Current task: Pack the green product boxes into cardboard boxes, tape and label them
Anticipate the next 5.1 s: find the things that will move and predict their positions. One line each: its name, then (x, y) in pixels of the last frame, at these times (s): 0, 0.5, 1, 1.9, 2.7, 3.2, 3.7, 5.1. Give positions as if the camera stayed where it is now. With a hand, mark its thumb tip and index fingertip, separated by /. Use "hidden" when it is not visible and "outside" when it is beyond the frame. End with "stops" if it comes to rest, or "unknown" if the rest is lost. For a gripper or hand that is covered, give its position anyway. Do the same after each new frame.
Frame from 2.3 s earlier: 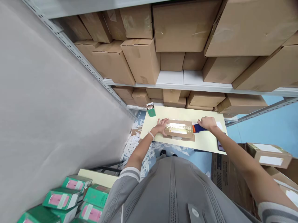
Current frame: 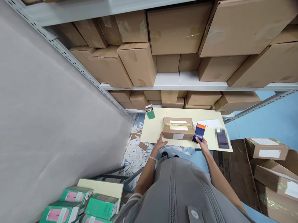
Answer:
small cardboard shipping box: (178, 128) (180, 129) (178, 137) (178, 135) (177, 135) (177, 135) (167, 135) outside
blue and orange tape dispenser: (199, 133) (206, 124) (202, 125) (201, 129) (198, 139) (200, 141) (200, 141) hidden
right hand: (196, 137)/(196, 136) (202, 131)/(201, 128) (198, 131)/(197, 130) (197, 134)/(199, 134) (200, 140)/(201, 138) (188, 137)/(187, 138) (179, 133)/(178, 133) outside

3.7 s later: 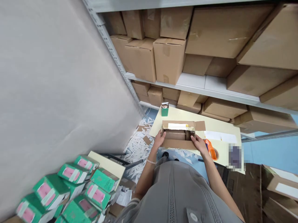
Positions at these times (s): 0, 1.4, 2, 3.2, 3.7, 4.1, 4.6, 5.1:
small cardboard shipping box: (179, 134) outside outside outside outside outside outside outside
left hand: (165, 132)/(164, 129) outside outside outside outside unknown
right hand: (191, 136)/(190, 136) outside/(65, 222) outside/(64, 214) outside/(35, 217) outside/(37, 217) outside/(35, 218) outside/(34, 219) outside/(35, 218)

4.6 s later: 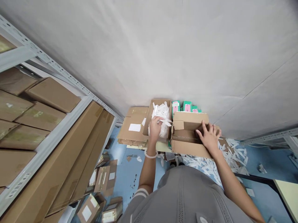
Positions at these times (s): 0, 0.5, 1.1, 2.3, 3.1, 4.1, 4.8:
small cardboard shipping box: (190, 133) (191, 133) (190, 134) (279, 184) hidden outside outside
handful of white paper strips: (164, 122) (183, 131) (182, 137) (237, 164) outside outside outside
left hand: (162, 122)/(166, 120) (185, 139)/(192, 129) (175, 136)/(172, 127) (227, 160)/(230, 145) outside outside outside
right hand: (198, 130)/(203, 122) (203, 131)/(204, 122) (202, 131)/(204, 122) outside unknown

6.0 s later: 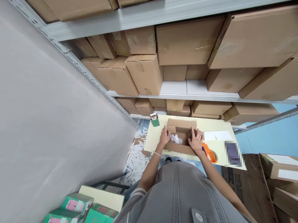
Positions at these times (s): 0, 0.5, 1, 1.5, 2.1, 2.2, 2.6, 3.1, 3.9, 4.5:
small cardboard shipping box: (181, 136) (173, 134) (171, 129) (172, 128) (180, 129) (180, 129) (190, 132) (190, 132) (190, 132) (188, 126)
green product box: (155, 120) (155, 120) (157, 119) (156, 120) (157, 119) (157, 120) (179, 132) (187, 133) (181, 138) (181, 139)
left hand: (169, 132)/(165, 126) (158, 126)/(153, 118) (155, 121)/(158, 112) (154, 122)/(156, 114) (155, 123)/(151, 113) (155, 123)/(150, 113) (176, 137)/(170, 124) (182, 138)/(176, 125) (176, 141)/(172, 130) (172, 138)/(176, 134)
right hand: (190, 138)/(193, 128) (189, 137)/(192, 127) (189, 137)/(191, 127) (189, 137)/(191, 126) (190, 137)/(191, 127) (190, 136)/(191, 128) (192, 129)/(188, 129) (199, 134)/(199, 131) (187, 138)/(190, 133) (195, 137)/(195, 130)

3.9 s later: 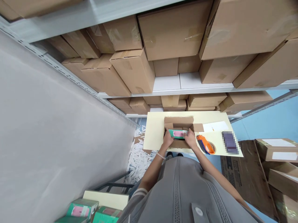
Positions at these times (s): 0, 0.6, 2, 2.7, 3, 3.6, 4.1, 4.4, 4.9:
left hand: (174, 138)/(170, 127) (170, 136)/(173, 131) (167, 142)/(161, 129) (166, 135)/(164, 121) (166, 131)/(172, 118) (168, 137)/(171, 129) (178, 139)/(178, 132) stops
right hand: (185, 133)/(187, 128) (192, 132)/(192, 126) (192, 140)/(191, 130) (190, 133)/(195, 121) (189, 132)/(189, 116) (189, 137)/(189, 130) (189, 139)/(189, 132) (191, 140)/(192, 132) (189, 139)/(192, 134)

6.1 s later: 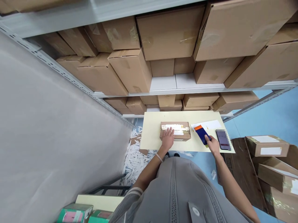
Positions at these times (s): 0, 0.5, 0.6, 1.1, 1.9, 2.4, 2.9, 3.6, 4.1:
blue and orange tape dispenser: (203, 134) (184, 125) (183, 127) (183, 130) (181, 129) (180, 128) (180, 128) (183, 126) (213, 126)
left hand: (174, 136)/(174, 130) (172, 137)/(174, 131) (171, 136)/(174, 131) (175, 127)/(177, 127) (158, 126)/(156, 126) (158, 129)/(157, 130) (158, 132)/(157, 131) (168, 128)/(169, 122) (168, 127)/(168, 121)
right hand: (205, 136)/(205, 139) (189, 118)/(193, 126) (188, 120)/(193, 127) (187, 123)/(193, 129) (185, 122)/(192, 128) (185, 122)/(191, 128) (185, 122)/(192, 128) (186, 119)/(194, 127) (213, 118)/(220, 126)

